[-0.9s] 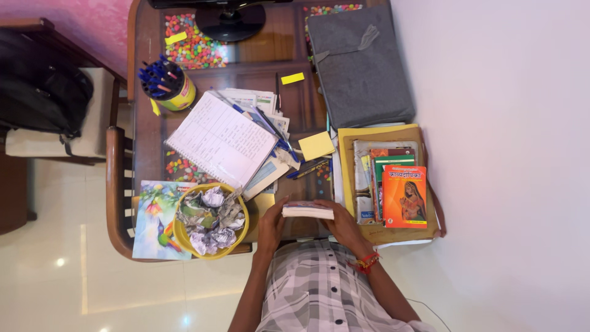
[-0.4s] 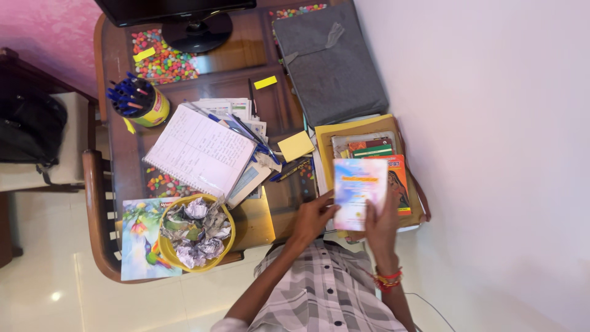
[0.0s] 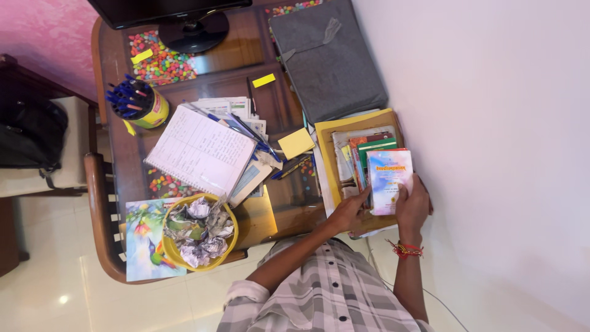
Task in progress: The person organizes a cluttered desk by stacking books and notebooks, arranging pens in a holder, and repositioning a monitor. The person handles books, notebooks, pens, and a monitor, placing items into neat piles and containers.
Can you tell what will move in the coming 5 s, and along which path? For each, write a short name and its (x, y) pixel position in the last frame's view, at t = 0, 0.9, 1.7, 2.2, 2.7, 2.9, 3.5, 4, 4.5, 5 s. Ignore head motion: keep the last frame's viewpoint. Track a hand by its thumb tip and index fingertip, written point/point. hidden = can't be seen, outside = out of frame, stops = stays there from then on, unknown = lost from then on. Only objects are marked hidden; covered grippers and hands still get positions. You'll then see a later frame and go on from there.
small pastel-covered book: (390, 182) (390, 180) (391, 177) (390, 178) (390, 178) (390, 178) (391, 174) (390, 191) (272, 241) (154, 258)
left hand: (360, 214)/(368, 185) (354, 223)/(362, 201) (259, 244)/(263, 230) (185, 243)/(191, 235) (290, 216)/(297, 210) (338, 205)/(340, 189) (381, 195)/(368, 183) (360, 208)/(358, 194) (230, 262)/(223, 250) (121, 294)/(115, 280)
right hand: (401, 187)/(414, 175) (392, 184)/(396, 170) (393, 186)/(398, 170) (255, 196)/(250, 184) (320, 211)/(313, 202) (379, 201)/(378, 195) (402, 180)/(415, 168) (391, 197)/(412, 181) (264, 246)/(271, 222) (161, 280)/(165, 255)

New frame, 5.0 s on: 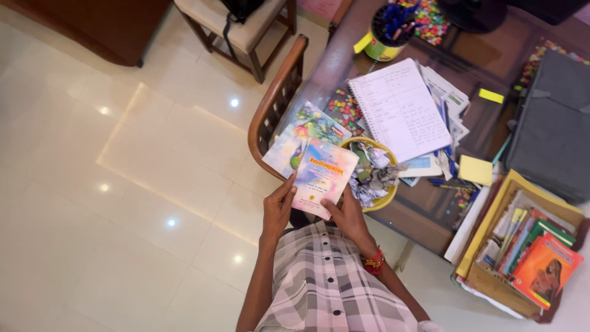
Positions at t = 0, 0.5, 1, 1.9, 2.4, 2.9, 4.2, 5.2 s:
small pastel-covered book: (324, 178) (298, 171) (342, 185) (549, 267) (556, 260) (565, 258) (499, 255) (502, 266)
stack of assorted books and booklets: (529, 254) (529, 254) (529, 254) (529, 254) (529, 254) (568, 233) (528, 250) (546, 249)
left hand: (294, 188)/(294, 173) (273, 179)/(271, 164) (310, 187)/(318, 166) (522, 262)/(517, 251) (554, 260)/(531, 245) (554, 260)/(525, 226) (494, 252)/(521, 218) (512, 268)/(520, 225)
right hand: (324, 201)/(334, 182) (305, 190)/(319, 164) (341, 200)/(358, 187) (571, 285)/outside (586, 276)/(588, 273) outside (511, 274)/(540, 266) (516, 283)/(528, 266)

